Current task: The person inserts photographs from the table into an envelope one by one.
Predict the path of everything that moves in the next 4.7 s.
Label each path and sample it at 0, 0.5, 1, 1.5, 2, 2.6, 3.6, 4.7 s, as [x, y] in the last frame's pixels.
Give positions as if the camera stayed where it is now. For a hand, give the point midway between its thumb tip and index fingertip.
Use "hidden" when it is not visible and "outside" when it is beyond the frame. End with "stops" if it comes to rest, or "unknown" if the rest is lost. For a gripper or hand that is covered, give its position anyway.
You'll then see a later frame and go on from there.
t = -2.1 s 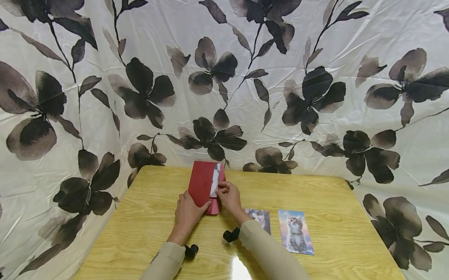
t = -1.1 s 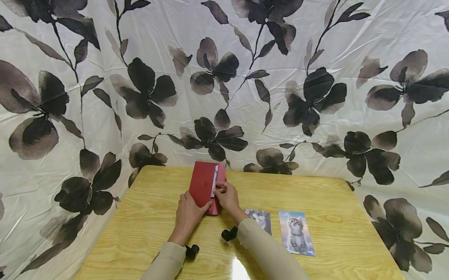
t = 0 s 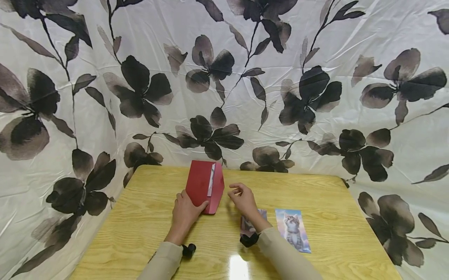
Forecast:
gray-purple cat photograph: [250, 225] [250, 225] [250, 225] [250, 225] [250, 225] [254, 226] [250, 227] [247, 213]
right hand: [222, 189] [238, 194] [250, 204] [255, 216] [256, 226] [256, 230] [253, 229] [251, 215]

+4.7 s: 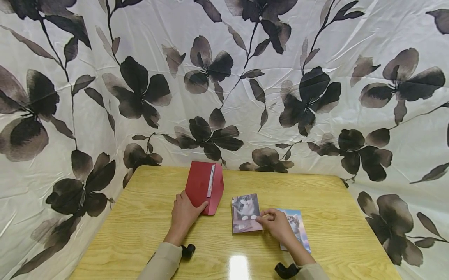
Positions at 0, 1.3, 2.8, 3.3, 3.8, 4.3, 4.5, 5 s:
gray-purple cat photograph: [246, 213] [231, 183] [219, 180] [216, 180] [215, 180] stops
right hand: [250, 216] [234, 188] [220, 184] [214, 184] [213, 184] [213, 186] [212, 186] [208, 186]

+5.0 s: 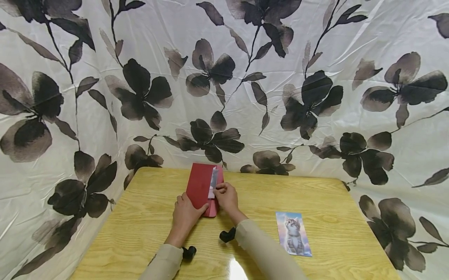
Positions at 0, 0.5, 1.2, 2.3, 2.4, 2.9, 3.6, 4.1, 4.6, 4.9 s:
right hand: [209, 188] [207, 189] [206, 189] [221, 188] [223, 188] [234, 189] [256, 196] [273, 204] [284, 215] [289, 221]

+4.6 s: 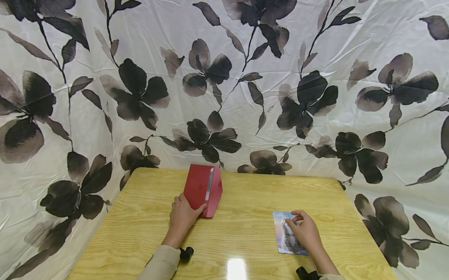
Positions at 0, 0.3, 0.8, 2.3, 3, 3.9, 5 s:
pastel blue kitten photograph: [288, 233] [288, 233] [289, 233] [278, 234] [264, 215] [245, 197] [224, 186]
right hand: [281, 215] [285, 221] [288, 234] [283, 232] [271, 216] [252, 199] [230, 190]

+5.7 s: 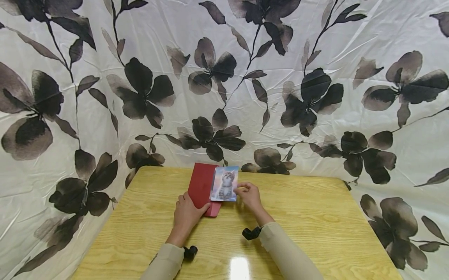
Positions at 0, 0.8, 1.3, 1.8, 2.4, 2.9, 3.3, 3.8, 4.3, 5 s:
pastel blue kitten photograph: [224, 184] [222, 183] [222, 183] [221, 186] [220, 185] [218, 183] [216, 183] stops
right hand: [229, 188] [224, 187] [225, 188] [222, 194] [220, 192] [216, 190] [212, 188] [211, 189] stops

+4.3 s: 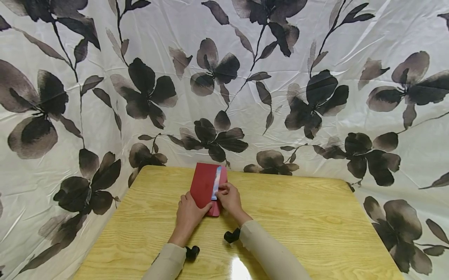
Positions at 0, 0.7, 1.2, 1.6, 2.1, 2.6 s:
right hand: [211, 189] [210, 188] [209, 189] [210, 188] [219, 187] [239, 187]

